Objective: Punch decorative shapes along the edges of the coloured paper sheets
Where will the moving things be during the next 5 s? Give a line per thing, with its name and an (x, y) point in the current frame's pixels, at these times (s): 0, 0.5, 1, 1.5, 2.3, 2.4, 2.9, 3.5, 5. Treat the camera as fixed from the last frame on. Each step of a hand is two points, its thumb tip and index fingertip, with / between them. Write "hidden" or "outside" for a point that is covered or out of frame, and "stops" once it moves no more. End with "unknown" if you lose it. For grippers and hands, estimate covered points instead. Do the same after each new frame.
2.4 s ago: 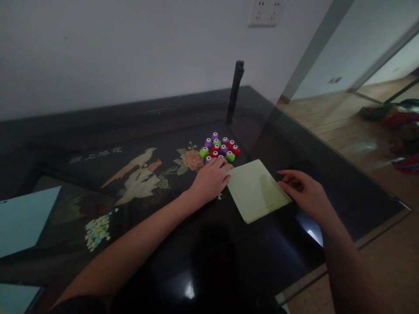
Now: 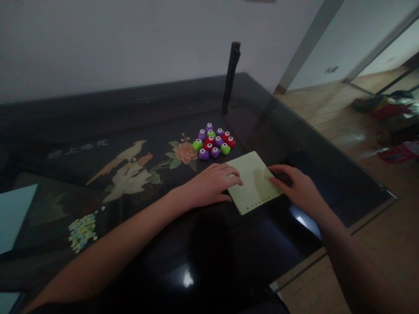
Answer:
left hand: (232, 196)/(242, 184) (234, 196)/(241, 186) (210, 214)/(215, 213) (187, 262)/(186, 272) (198, 270)/(187, 278) stops
right hand: (271, 178)/(269, 170) (270, 176)/(267, 170) (248, 181)/(244, 181) (182, 263)/(202, 267) (183, 274)/(204, 270) (183, 274)/(204, 270) (182, 275)/(203, 270) stops

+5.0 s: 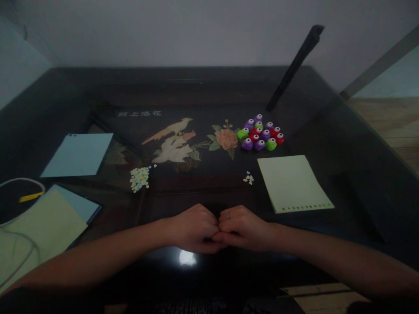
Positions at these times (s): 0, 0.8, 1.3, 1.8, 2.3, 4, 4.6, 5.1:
left hand: (222, 244)/(209, 245) (221, 244)/(208, 245) (221, 243)/(208, 245) (221, 243)/(209, 245) (220, 242)/(208, 244) (226, 237)/(212, 243) stops

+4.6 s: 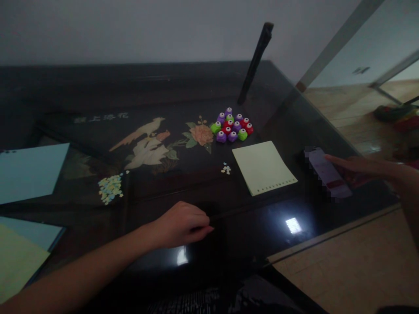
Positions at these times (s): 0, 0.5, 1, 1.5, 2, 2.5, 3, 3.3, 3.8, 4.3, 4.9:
stack of light green punched paper: (264, 167) (264, 167) (264, 167) (264, 167) (261, 167) (264, 168) (267, 167) (272, 170) (256, 166) (196, 155) (191, 163)
left hand: (211, 228)/(198, 236) (211, 228)/(199, 237) (211, 227)/(199, 236) (243, 230)/(253, 220) (264, 220)/(264, 194) (263, 220)/(264, 194) (262, 216)/(264, 194) (260, 217)/(264, 195) (247, 176)/(239, 144) (172, 167)/(177, 165) (169, 170)/(162, 160)
right hand: (324, 159)/(338, 175) (336, 156)/(341, 173) (313, 143)/(314, 151) (265, 134)/(263, 134) (254, 142)/(257, 145) (254, 147)/(259, 148) (262, 154)/(263, 150) (278, 159)/(275, 157) (268, 160)/(269, 155) (215, 166)/(211, 158) (208, 171)/(203, 169)

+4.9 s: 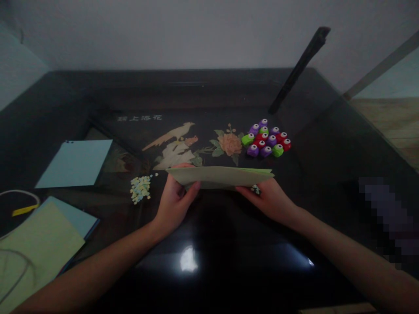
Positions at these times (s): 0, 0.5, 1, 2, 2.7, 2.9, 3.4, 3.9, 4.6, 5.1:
stack of light green punched paper: (221, 177) (222, 175) (223, 173) (219, 201) (222, 205) stops
bunch of colourful craft punches: (266, 140) (266, 140) (266, 140) (266, 140) (266, 140) (266, 140) (266, 140) (266, 140) (266, 138) (252, 142)
left hand: (199, 182)/(192, 169) (199, 182)/(193, 168) (200, 179)/(196, 163) (192, 181)/(199, 172) (192, 184)/(199, 175) (193, 185)/(199, 175) (194, 185)/(199, 176) (196, 185)/(200, 177) (270, 152)/(268, 130) (257, 155)/(249, 124)
right hand: (237, 187)/(231, 184) (241, 187)/(237, 186) (242, 188)/(238, 187) (245, 217)/(237, 197) (283, 181)/(281, 180) (266, 188)/(264, 183) (253, 183)/(250, 180) (251, 180)/(249, 177) (273, 120)/(267, 118) (251, 124)/(245, 121)

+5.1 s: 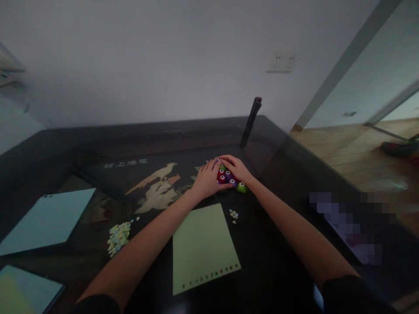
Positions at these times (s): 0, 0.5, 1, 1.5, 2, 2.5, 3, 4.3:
bunch of colourful craft punches: (227, 175) (202, 182) (204, 181) (198, 184) stops
left hand: (232, 186)/(222, 161) (199, 192)/(194, 168) (201, 172)/(202, 167) (197, 174)/(202, 166) (196, 175)/(201, 166) (197, 176)/(203, 165) (199, 174)/(200, 164) (208, 231)/(219, 227)
right hand: (222, 161)/(218, 158) (193, 168)/(189, 166) (210, 183)/(207, 173) (198, 178)/(197, 169) (210, 168)/(205, 165) (202, 180)/(198, 173) (204, 173)/(199, 165) (220, 191)/(214, 193)

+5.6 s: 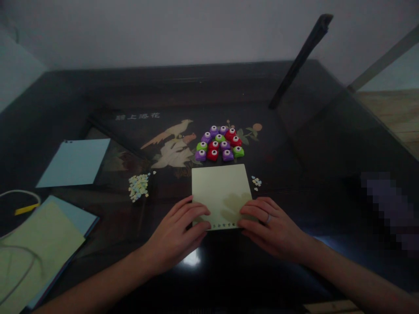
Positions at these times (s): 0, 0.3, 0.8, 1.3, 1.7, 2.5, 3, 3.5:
left hand: (202, 227)/(209, 228) (211, 241)/(214, 237) (229, 274)/(208, 275) (219, 296)/(203, 295) (225, 304)/(204, 297) outside outside outside/(209, 312)
right hand: (245, 230)/(239, 225) (247, 236)/(256, 244) (236, 258)/(253, 272) (247, 297)/(263, 286) outside/(264, 301) outside/(255, 309) outside outside

